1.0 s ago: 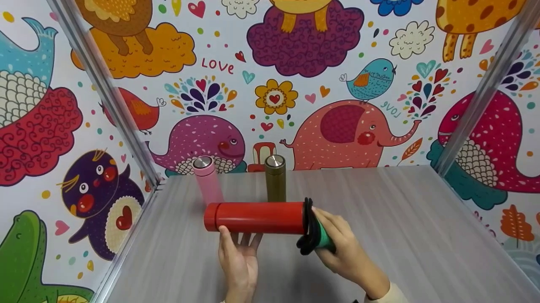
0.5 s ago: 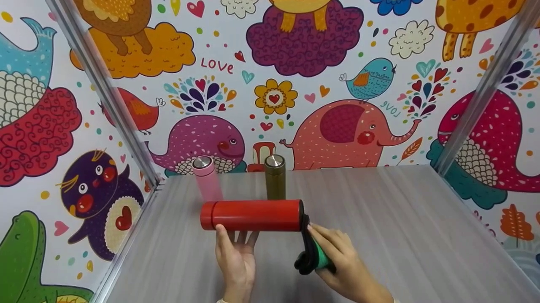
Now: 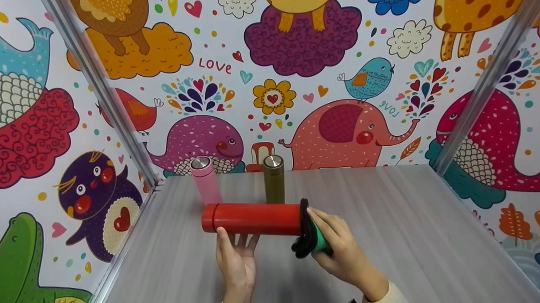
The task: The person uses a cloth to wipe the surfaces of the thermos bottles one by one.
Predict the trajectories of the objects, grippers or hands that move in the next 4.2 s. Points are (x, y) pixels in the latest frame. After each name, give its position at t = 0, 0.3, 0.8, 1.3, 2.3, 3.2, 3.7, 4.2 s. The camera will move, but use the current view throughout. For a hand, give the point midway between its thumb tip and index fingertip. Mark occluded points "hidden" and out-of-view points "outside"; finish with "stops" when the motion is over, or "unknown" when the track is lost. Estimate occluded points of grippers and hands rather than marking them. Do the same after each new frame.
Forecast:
red thermos bottle: (252, 219) (250, 219) (250, 217) (273, 191) (336, 183) stops
green and black cloth: (310, 233) (307, 233) (310, 251) (340, 245) (369, 254) (368, 251) (356, 248) (349, 239)
left hand: (221, 225) (220, 225) (219, 222) (245, 192) (334, 169) (318, 191) (270, 247) (269, 253)
right hand: (311, 232) (308, 232) (309, 247) (340, 242) (371, 252) (369, 250) (356, 245) (350, 238)

